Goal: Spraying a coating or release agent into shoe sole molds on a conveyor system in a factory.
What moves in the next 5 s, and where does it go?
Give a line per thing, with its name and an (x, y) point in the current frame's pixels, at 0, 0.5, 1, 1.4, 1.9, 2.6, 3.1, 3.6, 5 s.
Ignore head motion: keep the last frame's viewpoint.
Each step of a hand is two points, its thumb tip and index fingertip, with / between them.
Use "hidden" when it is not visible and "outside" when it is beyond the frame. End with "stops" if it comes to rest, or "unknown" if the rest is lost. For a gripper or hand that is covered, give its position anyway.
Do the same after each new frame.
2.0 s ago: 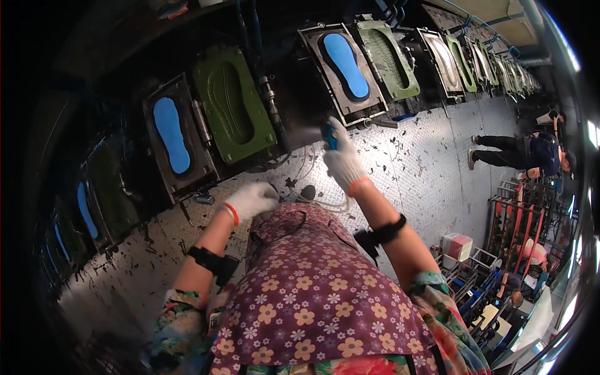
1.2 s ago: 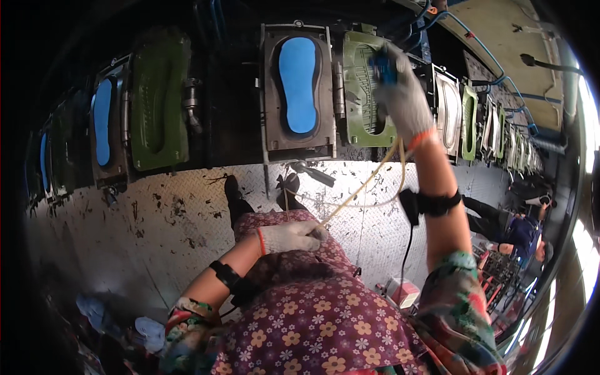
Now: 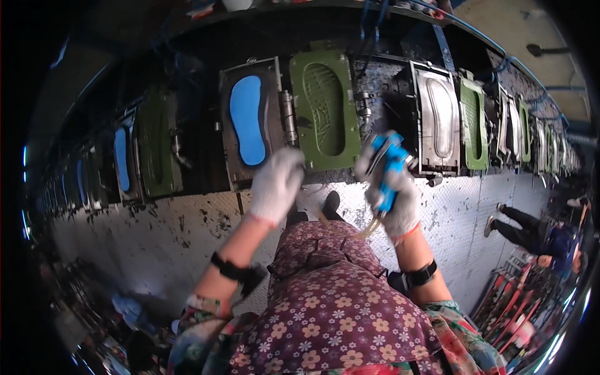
blue spray gun: (388, 164) (415, 234) (390, 224) (311, 140) (393, 171) (448, 296) (449, 313) (451, 327) (512, 309)
yellowish twin hose: (356, 234) (372, 273) (383, 275) (345, 222) (403, 234) (423, 280) (429, 297) hidden (496, 307)
left hand: (300, 174)/(300, 158) (294, 129)/(292, 123) (320, 199)/(318, 194) (286, 254)/(284, 248) (292, 271)/(293, 270) (358, 213)/(358, 219) (449, 185)/(435, 182) (460, 123)/(455, 115) (466, 129)/(456, 124)
right hand: (395, 175)/(379, 145) (414, 249)/(414, 213) (386, 247)/(391, 203) (314, 167)/(314, 129) (393, 196)/(386, 154) (455, 293)/(455, 291) (454, 312)/(454, 311) (457, 326)/(456, 321) (517, 305)/(516, 299)

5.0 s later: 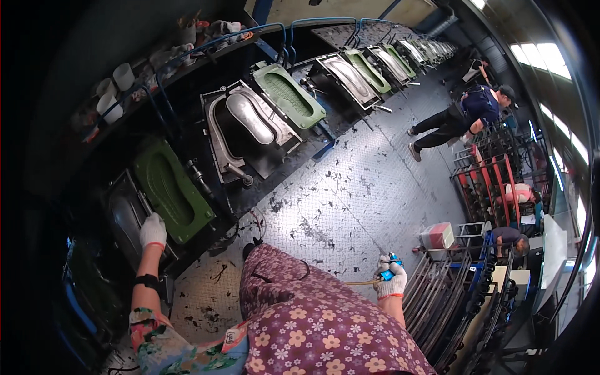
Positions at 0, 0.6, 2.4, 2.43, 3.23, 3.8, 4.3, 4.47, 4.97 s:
blue spray gun: (389, 268) (404, 245) (433, 216) (432, 213) (437, 179) (444, 184) (464, 183) (471, 181) (486, 179)
yellowish twin hose: (354, 283) (377, 263) (418, 230) (418, 227) (416, 197) (424, 185) (447, 180) (456, 179) (475, 178)
left hand: (158, 223)/(156, 223) (152, 207)/(148, 200) (287, 142)/(286, 140) (284, 133)/(283, 130) (349, 156)/(343, 149) (331, 129)/(310, 119) (377, 119)/(360, 108) (392, 117)/(376, 107) (408, 111)/(391, 103)
right hand: (390, 262)/(390, 253) (407, 239)/(402, 233) (435, 211)/(431, 207) (435, 208)/(432, 204) (438, 175)/(434, 171) (442, 177)/(441, 176) (462, 176)/(461, 175) (470, 175)/(469, 173) (485, 173)/(483, 170)

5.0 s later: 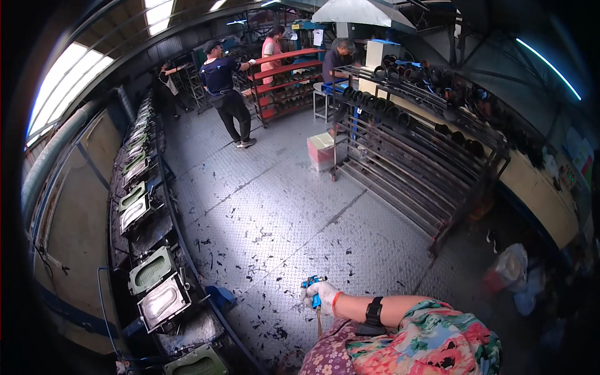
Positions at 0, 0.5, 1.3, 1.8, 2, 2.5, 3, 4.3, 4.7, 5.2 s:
blue spray gun: (314, 290) (330, 285) (351, 283) (341, 267) (293, 257) (240, 293) (292, 371) (258, 358) (238, 333) (263, 91)
yellowish twin hose: (319, 323) (331, 321) (352, 318) (353, 309) (333, 311) (294, 349) hidden hidden hidden hidden
left hand: (262, 372)/(254, 374) outside outside outside/(268, 374) (274, 358)/(266, 348) (261, 317)/(265, 323) (300, 374)/outside (265, 362)/(270, 368) (240, 344)/(245, 347) (340, 37)/(341, 34)
right hand: (307, 292)/(303, 294) (323, 287)/(318, 289) (345, 283)/(342, 284) (334, 273)/(331, 271) (290, 270)/(283, 263) (284, 193)/(284, 195) (403, 258)/(403, 260) unknown

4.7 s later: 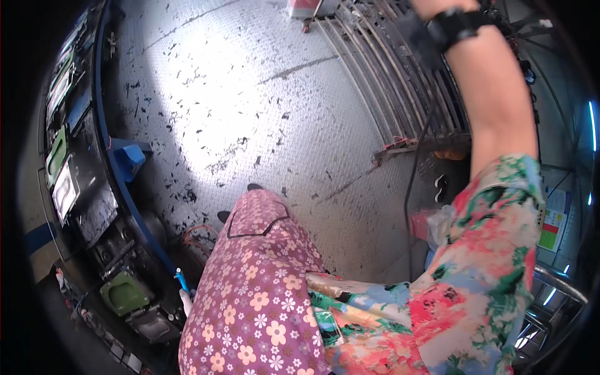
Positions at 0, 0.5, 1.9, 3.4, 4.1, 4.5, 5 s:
blue spray gun: (181, 279) (168, 294) (187, 255) (211, 269) (198, 252) (173, 227) (161, 224)
left hand: (185, 290)/(188, 289) outside (190, 273)/(205, 278) (211, 272)/(220, 262) (200, 251)/(209, 247) (166, 228)/(179, 230) (163, 227)/(175, 229)

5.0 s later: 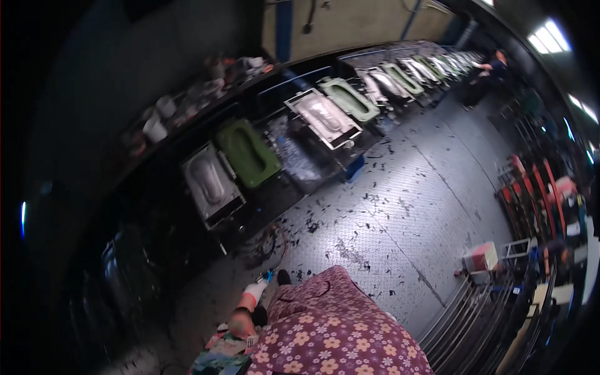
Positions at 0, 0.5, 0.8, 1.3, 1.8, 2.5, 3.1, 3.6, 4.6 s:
blue spray gun: (267, 277) (273, 291) (286, 284) (302, 273) (312, 263) (333, 255) (350, 240) (362, 230) (479, 129)
left hand: (267, 282)/(266, 290) (274, 293)/(274, 303) (286, 288)/(285, 297) (302, 278)/(301, 288) (314, 268)/(312, 278) (335, 258)/(330, 270) (351, 243)/(347, 255) (363, 234)/(360, 247) (487, 149)/(476, 151)
right hand: (376, 316)/(377, 313) (393, 302)/(394, 300) (403, 296)/(401, 295) (414, 287)/(412, 286) (420, 283)/(418, 285) (432, 276)/(429, 276) (444, 265)/(441, 265) (450, 257)/(447, 257) (478, 128)/(470, 122)

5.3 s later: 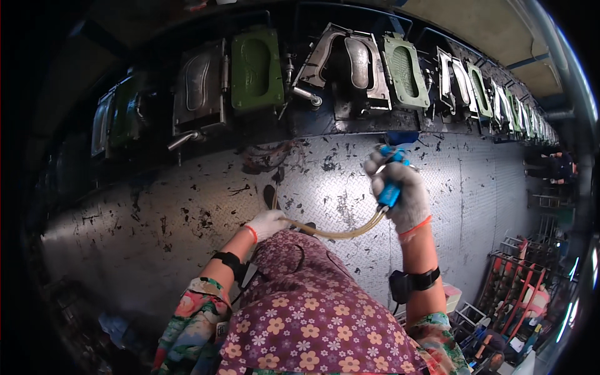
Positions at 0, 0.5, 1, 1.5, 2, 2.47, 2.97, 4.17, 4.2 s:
blue spray gun: (392, 173) (338, 55) outside (385, 45) (445, 31) (466, 34) (464, 132) (486, 42) (484, 40)
yellowish twin hose: (336, 234) (332, 165) (367, 96) (377, 123) (437, 117) (450, 99) hidden (492, 99) (492, 102)
left hand: (288, 224)/(286, 223) (301, 230)/(296, 232) (298, 176)/(302, 176) (291, 174)/(293, 176) (334, 164)/(339, 156) (367, 185)/(369, 178) (362, 50)/(355, 42) (469, 146)/(468, 147) (468, 143)/(467, 146)
right hand: (391, 165)/(379, 151) (333, 72)/(338, 54) outside (388, 60)/(377, 42) (448, 42)/(441, 42) (466, 32)/(457, 26) (474, 132)/(445, 120) (484, 42)/(479, 28) (486, 43)/(481, 30)

